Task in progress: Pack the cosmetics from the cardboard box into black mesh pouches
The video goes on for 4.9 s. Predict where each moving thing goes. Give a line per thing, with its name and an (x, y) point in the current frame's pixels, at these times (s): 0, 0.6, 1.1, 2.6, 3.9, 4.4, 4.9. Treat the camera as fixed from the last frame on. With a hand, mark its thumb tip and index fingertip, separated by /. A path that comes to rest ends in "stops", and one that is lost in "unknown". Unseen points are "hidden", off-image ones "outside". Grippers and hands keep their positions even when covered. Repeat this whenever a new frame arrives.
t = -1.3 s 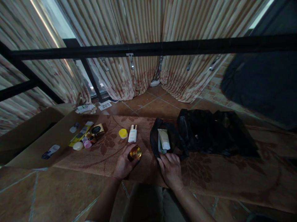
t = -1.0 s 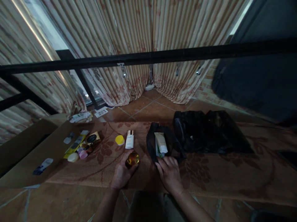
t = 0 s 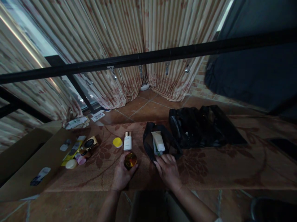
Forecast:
left hand: (135, 164)/(130, 153) (135, 164)/(130, 153) (136, 165)/(130, 153) (127, 159)/(131, 156) (136, 167)/(132, 154) (135, 167)/(130, 155) (131, 163)/(128, 151)

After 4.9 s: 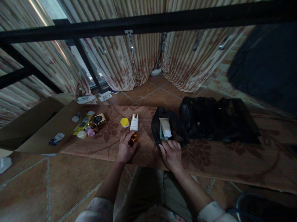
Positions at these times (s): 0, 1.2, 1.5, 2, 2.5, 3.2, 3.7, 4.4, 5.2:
left hand: (136, 142)/(135, 132) (134, 139)/(131, 131) (134, 139)/(132, 130) (136, 141)/(130, 130) (138, 143)/(133, 132) (138, 144)/(135, 135) (137, 144)/(135, 135) (138, 146)/(134, 135) (141, 147)/(138, 137)

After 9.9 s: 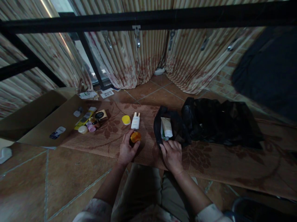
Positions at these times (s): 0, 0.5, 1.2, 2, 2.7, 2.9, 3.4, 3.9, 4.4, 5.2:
amber jar with gold lid: (135, 138) (135, 138) (135, 137) (135, 138) (146, 136) (162, 127) (166, 125) (165, 124) (162, 125) (162, 125)
left hand: (138, 142)/(134, 130) (137, 141)/(135, 131) (134, 138)/(134, 130) (138, 142)/(134, 130) (152, 141)/(146, 128) (166, 133)/(163, 119) (163, 128)/(165, 122) (163, 127)/(165, 122) (153, 126)/(153, 118) (129, 122)/(123, 117)

